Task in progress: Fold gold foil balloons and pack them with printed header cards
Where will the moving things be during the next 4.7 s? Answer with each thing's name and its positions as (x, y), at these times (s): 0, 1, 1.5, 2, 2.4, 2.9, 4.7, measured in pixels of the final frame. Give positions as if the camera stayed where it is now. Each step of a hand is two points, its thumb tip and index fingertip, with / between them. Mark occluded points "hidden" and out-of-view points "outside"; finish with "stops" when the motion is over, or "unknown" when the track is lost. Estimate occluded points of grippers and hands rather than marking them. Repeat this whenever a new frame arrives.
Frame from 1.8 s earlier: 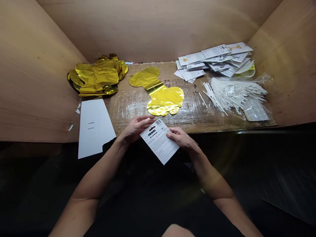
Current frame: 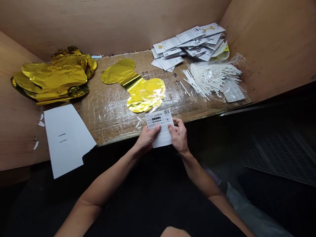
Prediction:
printed header card in clear sleeve: (161, 128) (173, 124) (175, 123) (167, 106) (166, 104) (170, 113) hidden
pile of gold foil balloons: (55, 77) (55, 77) (55, 77) (55, 77) (55, 77) (55, 77) (48, 64)
left hand: (161, 124)/(162, 123) (172, 144)/(172, 128) (172, 138)/(174, 130) (165, 114)/(165, 115) (164, 112)/(167, 113) (164, 121)/(165, 123) (68, 80)/(58, 74)
right hand: (169, 124)/(171, 120) (177, 131)/(178, 133) unknown

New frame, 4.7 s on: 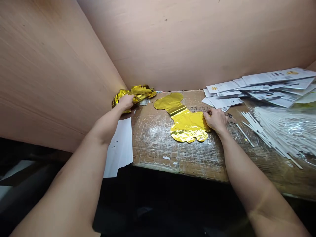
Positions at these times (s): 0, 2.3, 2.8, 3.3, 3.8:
pile of gold foil balloons: (135, 95) hidden (129, 95) (136, 106) (136, 106)
stack of clear plastic sleeves: (144, 102) hidden (144, 99) (132, 79) (149, 144)

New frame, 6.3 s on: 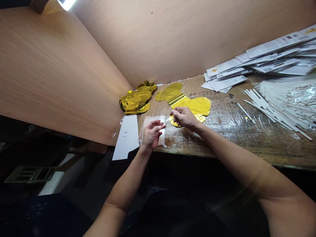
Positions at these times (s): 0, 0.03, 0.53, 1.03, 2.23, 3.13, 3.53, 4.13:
gold foil balloon: (183, 103) (183, 103) (183, 103) (181, 104) (187, 109) (195, 139) (204, 141) (201, 139)
left hand: (163, 126)/(159, 122) (163, 126)/(159, 122) (157, 126)/(148, 119) (147, 139)/(145, 125) (179, 76)/(177, 75) (186, 157)/(192, 159) (196, 153)/(201, 142) (183, 142)/(185, 137)
right hand: (169, 112)/(171, 117) (169, 112)/(171, 117) (165, 118)/(170, 124) (199, 106)/(201, 102) (190, 106)/(189, 107) (205, 160)/(199, 159) (213, 141)/(212, 135) (202, 140)/(206, 147)

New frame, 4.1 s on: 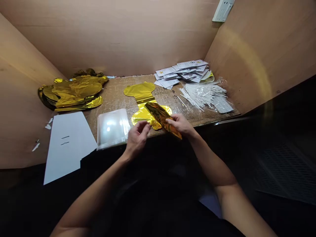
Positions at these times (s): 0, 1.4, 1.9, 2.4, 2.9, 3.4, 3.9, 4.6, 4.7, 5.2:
gold foil balloon: (162, 119) (139, 158) (147, 150) (110, 147) hidden hidden hidden hidden hidden hidden
white printed header card: (65, 142) (65, 142) (65, 142) (71, 128) (153, 141) (150, 132) (145, 130) (149, 139) (151, 139) (133, 165)
clear plastic sleeve: hidden hidden hidden hidden hidden hidden hidden (109, 127) (109, 127) (103, 129)
left hand: (151, 123)/(150, 121) (138, 161)/(147, 156) (67, 145)/(50, 149) (69, 145)/(69, 146) unknown
right hand: (164, 119)/(166, 125) (147, 150)/(148, 152) (151, 142)/(153, 143) (123, 138)/(128, 140) (149, 136)/(154, 139) (159, 126)/(164, 125) (166, 108)/(170, 113) (154, 137)/(150, 135) (156, 135)/(152, 136) (142, 146)/(138, 155)

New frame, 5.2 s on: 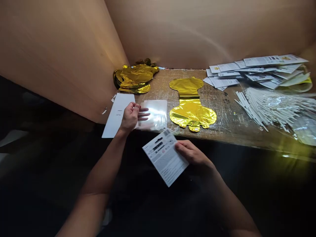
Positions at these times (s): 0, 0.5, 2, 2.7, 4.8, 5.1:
white printed header card: (166, 157) (174, 145) (185, 148) (196, 143) (224, 126) (223, 128)
clear plastic sleeve: (151, 115) (156, 115) (185, 143) (196, 141) (224, 126) (223, 128)
left hand: (141, 102)/(139, 107) (162, 117)/(158, 119) (179, 136)/(174, 133) (196, 135)/(195, 133) (213, 134)/(211, 137) (214, 138)/(212, 138)
right hand: (179, 143)/(171, 149) (181, 139)/(178, 147) (194, 146)/(190, 149) (204, 145)/(206, 144) (227, 153)/(228, 146) (227, 140)/(233, 142)

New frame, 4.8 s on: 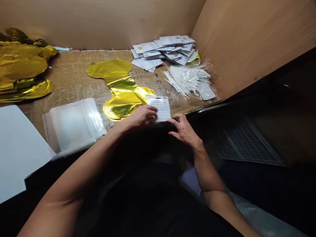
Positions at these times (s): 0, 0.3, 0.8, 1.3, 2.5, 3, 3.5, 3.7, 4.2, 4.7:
gold foil balloon: (122, 89) (122, 89) (123, 90) (119, 88) (127, 97) (135, 117) (132, 128) (130, 117) (134, 141) (139, 155)
left hand: (155, 118)/(156, 121) (158, 121)/(157, 122) (133, 108)/(125, 109) (99, 52)/(92, 54) (131, 115)/(132, 114) (126, 121)/(129, 118) (133, 134)/(139, 130) (122, 117)/(123, 118) (133, 141)/(132, 136) (130, 142)/(133, 145)
right hand: (170, 129)/(170, 123) (167, 118)/(172, 117) unknown

